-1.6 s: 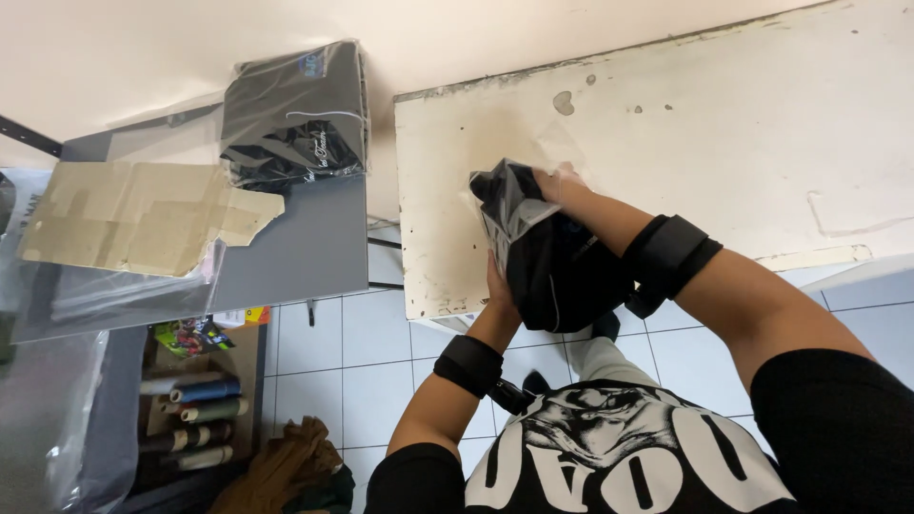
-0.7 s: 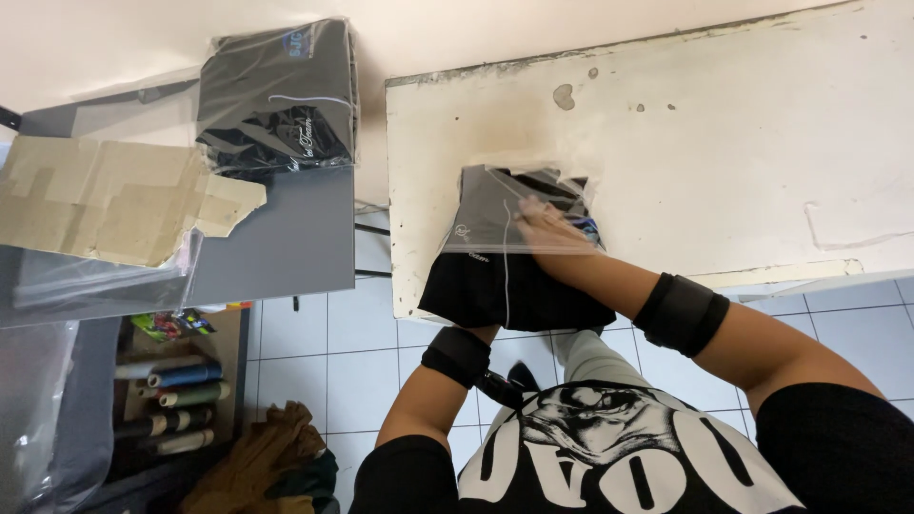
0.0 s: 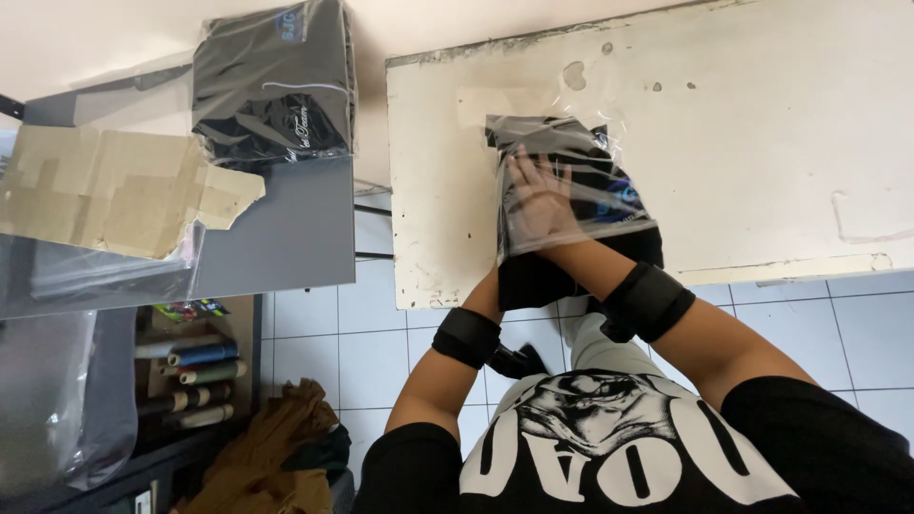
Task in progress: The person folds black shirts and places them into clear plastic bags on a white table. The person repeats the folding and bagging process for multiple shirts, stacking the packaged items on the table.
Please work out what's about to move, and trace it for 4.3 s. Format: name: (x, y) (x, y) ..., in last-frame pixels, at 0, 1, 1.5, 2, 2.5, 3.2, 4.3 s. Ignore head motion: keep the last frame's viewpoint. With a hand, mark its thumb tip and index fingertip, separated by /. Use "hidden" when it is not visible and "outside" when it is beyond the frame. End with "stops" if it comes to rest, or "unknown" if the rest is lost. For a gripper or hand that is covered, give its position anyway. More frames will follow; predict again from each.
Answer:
folded black shirt: (571, 211) (552, 231) (550, 236) (546, 253) stops
clear plastic bag: (564, 174) (523, 204) (522, 218) (524, 233) (510, 243) (518, 243) (515, 249)
left hand: (505, 231)/(505, 222) (539, 313)/(537, 313) (568, 327)/(564, 320) (453, 246)/(446, 256) (452, 279)/(425, 289) (497, 186)/(502, 180) (507, 211)/(518, 184)
right hand: (518, 198)/(518, 155) (494, 272)/(474, 254) (503, 288)/(480, 273) (560, 230)/(564, 194) (552, 235)/(564, 187) (546, 272)/(544, 206) (571, 236)/(549, 221)

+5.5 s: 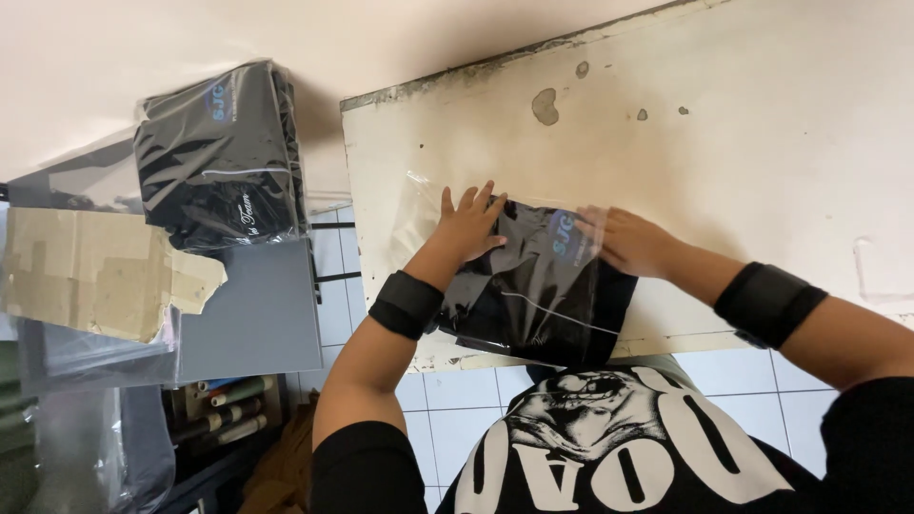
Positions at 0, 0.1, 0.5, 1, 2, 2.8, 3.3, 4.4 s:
folded black shirt: (540, 283) (540, 278) (537, 271) (518, 277) (492, 276) (487, 360) (480, 264) (517, 270)
clear plastic bag: (511, 274) (511, 273) (505, 263) (501, 247) (478, 248) (484, 353) (479, 251) (519, 275)
left hand: (503, 241)/(502, 195) (504, 246)/(508, 206) (526, 346)/(540, 327) (476, 364)/(461, 330) (436, 313)/(420, 305) (370, 332)/(380, 321) (353, 229)/(355, 224) (473, 329)/(459, 320)
right hand: (598, 250)/(576, 218) (625, 240)/(602, 220) (612, 203)/(586, 190) (627, 293)/(622, 272) (573, 250)/(577, 241) (614, 277)/(599, 263) (635, 146)/(622, 142) (601, 273)/(623, 250)

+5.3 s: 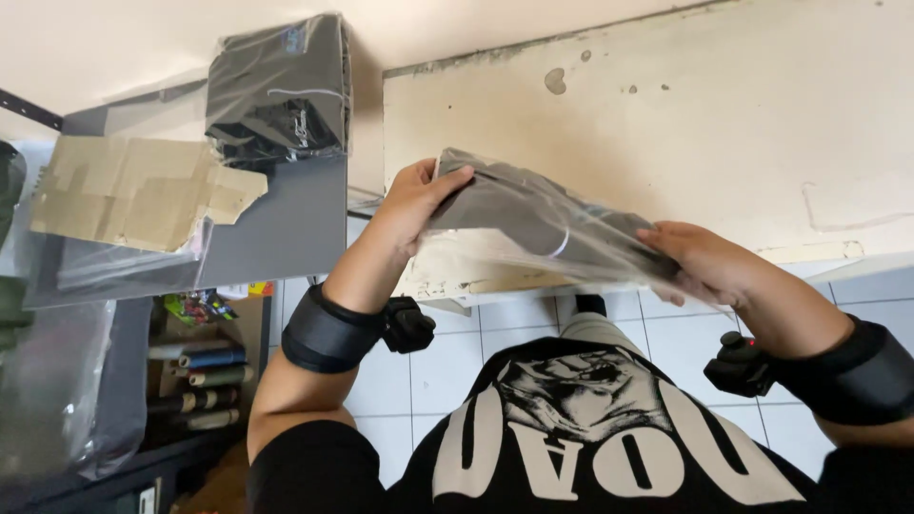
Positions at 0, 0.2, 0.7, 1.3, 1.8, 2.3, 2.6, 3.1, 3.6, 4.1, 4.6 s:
folded black shirt: (546, 221) (546, 213) (539, 219) (535, 251) (529, 251) (534, 224) (529, 208) (517, 213) (512, 200) stops
clear plastic bag: (548, 231) (549, 223) (539, 222) (536, 256) (529, 251) (534, 224) (532, 204) (521, 208) (512, 196) stops
left hand: (467, 177)/(470, 178) (466, 161)/(468, 163) (494, 282)/(495, 285) (446, 247)/(443, 249) (472, 204)/(468, 206) (510, 209)/(500, 181) (479, 212)/(476, 191) (450, 198)/(451, 177) (443, 160)/(440, 143) (460, 213)/(427, 214) (481, 255)/(465, 261)
right hand: (643, 235)/(633, 257) (632, 202)/(623, 211) (610, 216)/(614, 193) (598, 183)/(608, 194) (573, 175)/(574, 167) (608, 137)/(595, 141) (583, 241)/(568, 220) (597, 227)/(571, 195) (577, 171)/(559, 170) (561, 197)/(577, 150) (570, 265)/(561, 211)

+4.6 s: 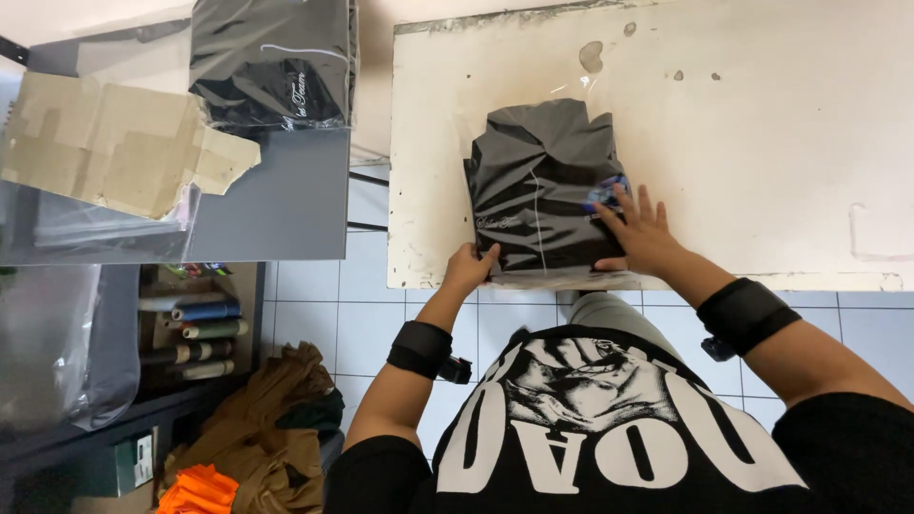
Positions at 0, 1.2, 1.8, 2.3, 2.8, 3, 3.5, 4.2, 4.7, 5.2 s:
folded black shirt: (544, 190) (550, 186) (549, 194) (572, 203) (587, 233) (599, 214) (657, 134) (566, 195) (562, 198) (556, 196)
clear plastic bag: (543, 186) (550, 183) (548, 190) (572, 199) (593, 223) (604, 206) (649, 131) (559, 198) (557, 201) (551, 199)
left hand: (499, 249)/(480, 253) (490, 276)/(481, 280) (490, 278)/(482, 280) (465, 214)/(471, 232) (445, 211)/(449, 228) (456, 198)/(455, 221) (579, 239)/(584, 263) (462, 280)/(459, 279) (555, 235)/(523, 156) (552, 242)/(523, 165)
right hand: (595, 268)/(591, 208) (624, 259)/(639, 250) (624, 248)/(628, 246) (692, 150)/(687, 168) (764, 151)/(764, 164) (787, 125)/(786, 151) outside/(573, 2) (629, 208)/(637, 167) (562, 176)/(569, 126) (557, 181)/(562, 135)

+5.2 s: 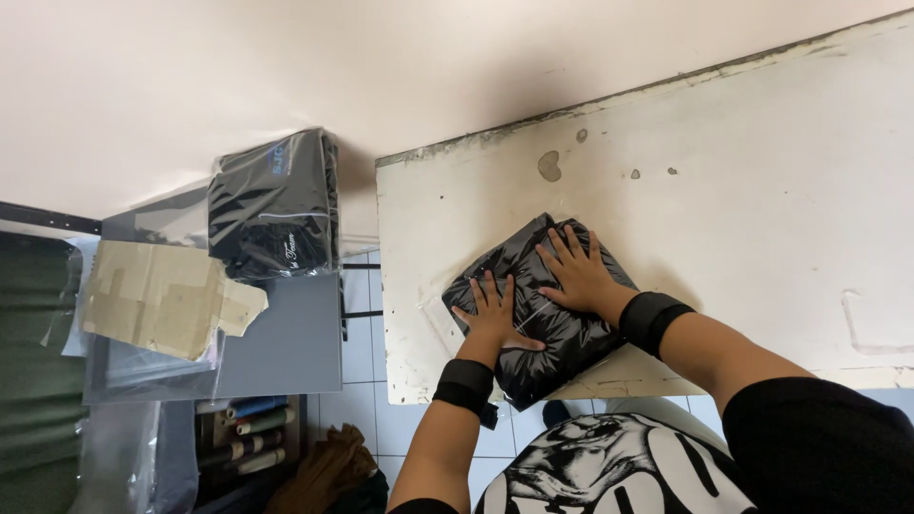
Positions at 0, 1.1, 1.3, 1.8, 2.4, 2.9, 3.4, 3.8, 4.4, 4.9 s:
folded black shirt: (540, 307) (543, 312) (549, 325) (548, 307) (561, 367) (536, 308) (553, 270) (541, 320) stops
clear plastic bag: (536, 310) (542, 306) (550, 318) (549, 300) (563, 322) (541, 255) (558, 222) (547, 303) (563, 310) (566, 306)
left hand: (542, 353)/(508, 277) (534, 380)/(500, 317) (490, 377)/(492, 354) (442, 380)/(469, 350) (474, 408)/(478, 342) (398, 268)/(409, 254) (441, 243)/(450, 237) (481, 356)/(488, 355) (483, 420)/(486, 409) (512, 390)/(518, 392)
right hand: (541, 289)/(539, 246) (587, 331)/(575, 286) (602, 370)/(578, 320) (589, 385)/(563, 375) (581, 290)/(561, 264) (680, 206)/(639, 212) (680, 168)/(636, 172) (632, 357)/(609, 355) (658, 437)/(651, 425) (532, 421)/(529, 413)

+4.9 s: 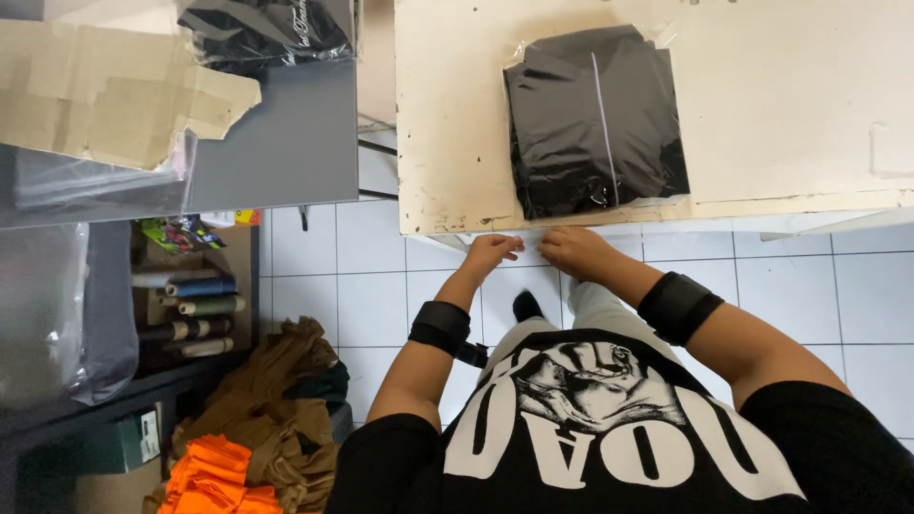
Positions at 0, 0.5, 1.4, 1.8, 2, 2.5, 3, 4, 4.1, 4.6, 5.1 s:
right hand: (545, 261)/(542, 253) (531, 248)/(528, 242) (528, 246)/(529, 242) (529, 244)/(530, 242) (533, 245)/(533, 241) (537, 257)/(534, 249) (542, 247)/(538, 239) (532, 248)/(529, 242) (532, 248)/(529, 240) (566, 262)/(559, 258) (535, 248)/(534, 242)

